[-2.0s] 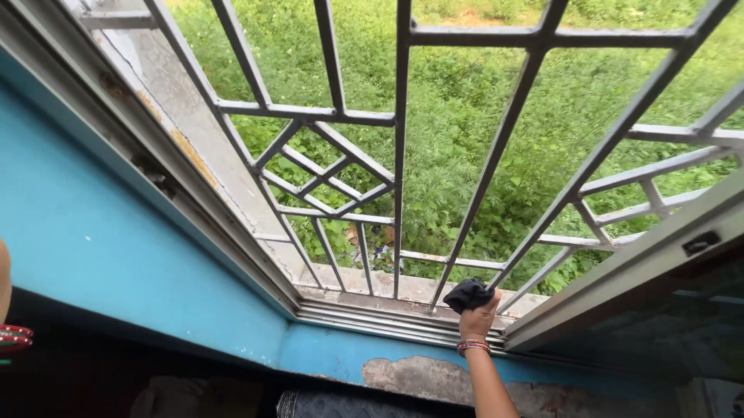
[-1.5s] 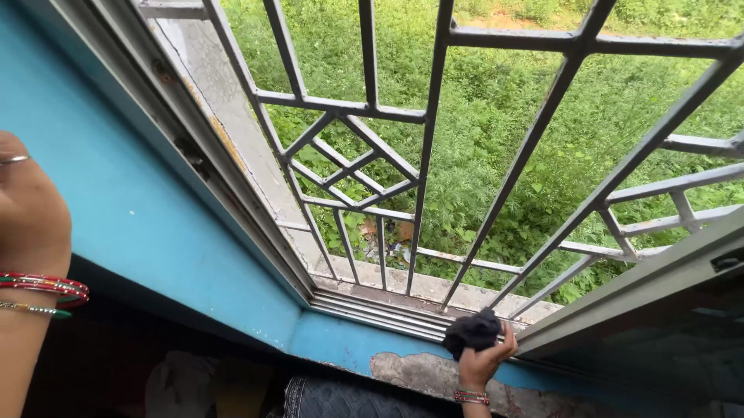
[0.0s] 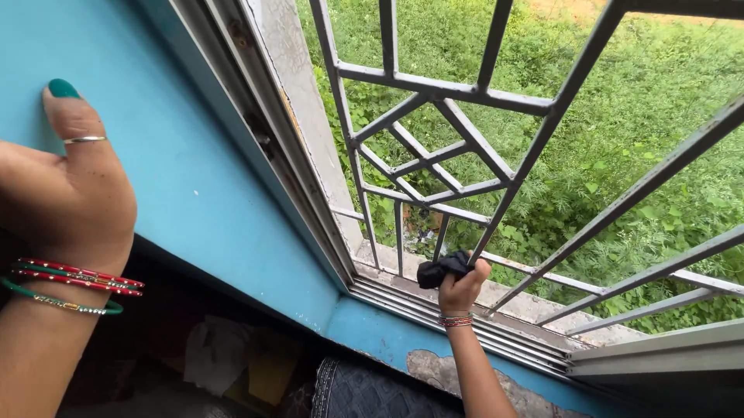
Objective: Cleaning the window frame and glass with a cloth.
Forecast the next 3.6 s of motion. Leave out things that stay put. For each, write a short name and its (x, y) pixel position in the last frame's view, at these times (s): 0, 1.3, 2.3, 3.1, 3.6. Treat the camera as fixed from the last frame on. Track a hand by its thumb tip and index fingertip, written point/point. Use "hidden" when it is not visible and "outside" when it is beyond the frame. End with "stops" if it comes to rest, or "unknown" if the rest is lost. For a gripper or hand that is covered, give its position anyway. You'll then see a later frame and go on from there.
dark navy cleaning cloth: (443, 269) (423, 274) (389, 289) (535, 338) (369, 279)
left hand: (68, 128)/(64, 158) (95, 150)/outside (86, 125)/(50, 152) (105, 137)/outside (72, 130)/outside
right hand: (455, 267)/(474, 255) (428, 275)/(433, 263) (372, 304)/(368, 276) (535, 345)/(531, 327) (347, 302)/(352, 269)

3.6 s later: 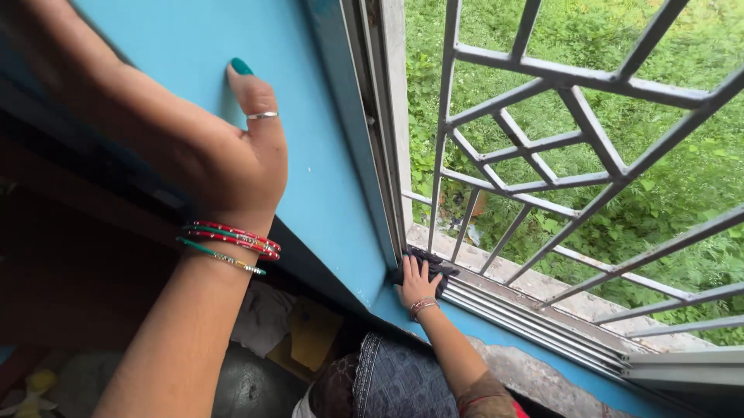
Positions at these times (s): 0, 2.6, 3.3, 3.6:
dark navy cleaning cloth: (423, 269) (462, 346) outside (565, 379)
right hand: (398, 289)/(406, 257) (438, 347)/(433, 322) outside (545, 385)/(554, 369)

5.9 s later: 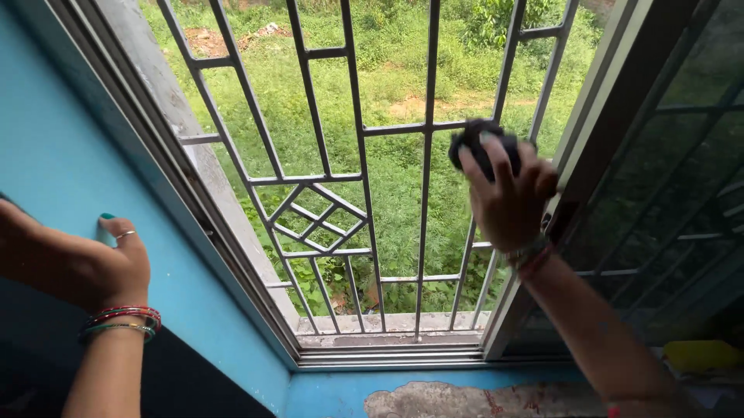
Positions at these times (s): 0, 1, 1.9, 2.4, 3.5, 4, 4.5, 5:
dark navy cleaning cloth: (485, 149) (446, 299) (484, 164) (527, 60) outside (508, 98) outside (477, 101)
left hand: (103, 238)/(11, 212) (99, 222)/(1, 195) (105, 224)/(18, 196) (105, 224)/(19, 199) (99, 230)/(7, 213) (97, 222)/(5, 202) (98, 224)/(8, 201) (93, 226)/outside
right hand: (475, 171)/(465, 151) (447, 272)/(443, 261) (495, 172)/(489, 158) (507, 82)/(505, 58) outside (518, 38)/(521, 35) outside (459, 121)/(452, 105)

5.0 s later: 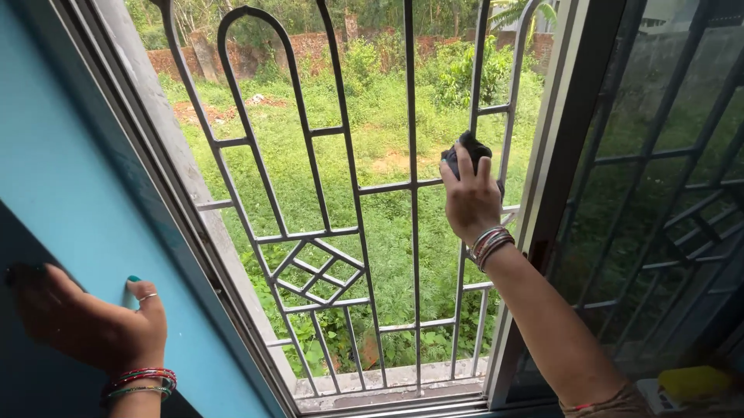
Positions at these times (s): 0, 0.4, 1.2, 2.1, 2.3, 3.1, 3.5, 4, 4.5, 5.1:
dark navy cleaning cloth: (467, 160) (393, 91) (361, 188) (455, 199) (405, 237) (406, 263) (412, 307) (426, 339) (394, 326) (397, 342)
left hand: (127, 293)/(51, 273) (120, 286)/(44, 274) (113, 292)/(35, 283) (110, 299)/(31, 281) (116, 300)/(35, 283) (120, 301)/(35, 285) (117, 308)/(36, 289) (113, 305)/(29, 288) (116, 307)/(36, 287) (110, 313)/(31, 290)
right hand: (453, 177)/(445, 164) (396, 72)/(411, 22) (352, 208)/(348, 169) (460, 205)/(444, 188) (416, 220)/(419, 212) (408, 251)/(425, 236) (413, 298)/(424, 287) (423, 339)/(436, 321) (396, 342)/(388, 320) (411, 354)/(392, 335)

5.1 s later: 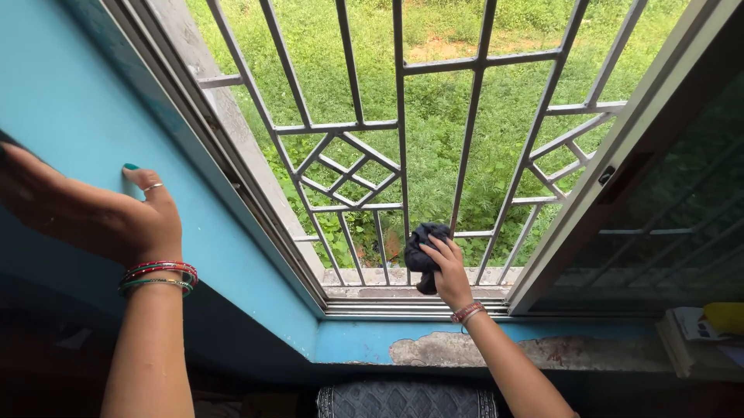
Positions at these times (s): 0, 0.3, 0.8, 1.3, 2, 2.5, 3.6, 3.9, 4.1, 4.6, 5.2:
dark navy cleaning cloth: (425, 253) (464, 241) (468, 299) (437, 262) (445, 273) (457, 313) (526, 339) (495, 338) (417, 339) (326, 343) (314, 333)
left hand: (122, 197)/(19, 161) (119, 192)/(31, 176) (119, 198)/(27, 177) (112, 203)/(32, 191) (113, 202)/(27, 195) (116, 195)/(12, 182) (129, 190)/(30, 194) (140, 190)/(36, 184) (136, 199)/(24, 199) (138, 191)/(52, 190) (120, 180)/outside
right hand: (439, 266)/(421, 245) (464, 253)/(472, 225) (476, 296)/(482, 277) (438, 247)/(445, 243) (442, 269)/(451, 258) (455, 312)/(459, 301) (517, 358)/(526, 335) (481, 341)/(504, 338) (396, 351)/(415, 329) (315, 364)/(312, 337) (321, 336)/(322, 310)

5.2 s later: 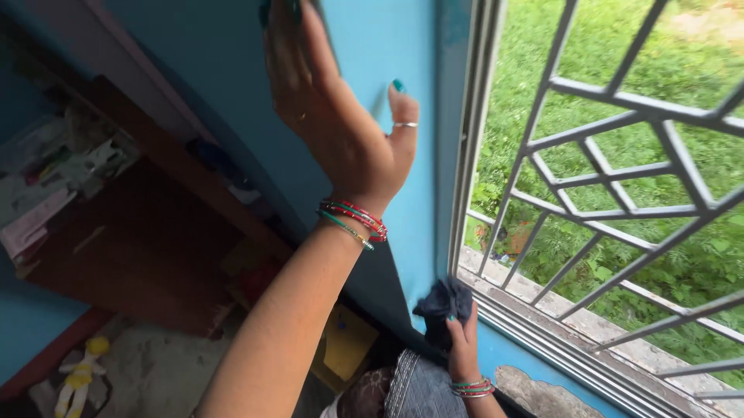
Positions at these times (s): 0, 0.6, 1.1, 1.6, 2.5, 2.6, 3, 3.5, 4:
dark navy cleaning cloth: (443, 309) (433, 258) (428, 314) (486, 173) (477, 186) (468, 204) (469, 204) (463, 224) (481, 129)
left hand: (394, 88)/(304, 26) (397, 86)/(304, 28) (411, 88)/(317, 20) (399, 81)/(309, 21) (392, 84)/(303, 9) (388, 83)/(300, 6) (387, 83)/(297, 8) (385, 83)/(295, 10) (391, 86)/(299, 16)
right hand: (450, 318)/(460, 292) (419, 264)/(440, 249) (423, 313)/(431, 308) (462, 196)/(478, 164) (490, 171)/(488, 146) (477, 185)/(472, 156) (480, 174)/(490, 158) (471, 214)/(473, 198) (495, 104)/(496, 81)

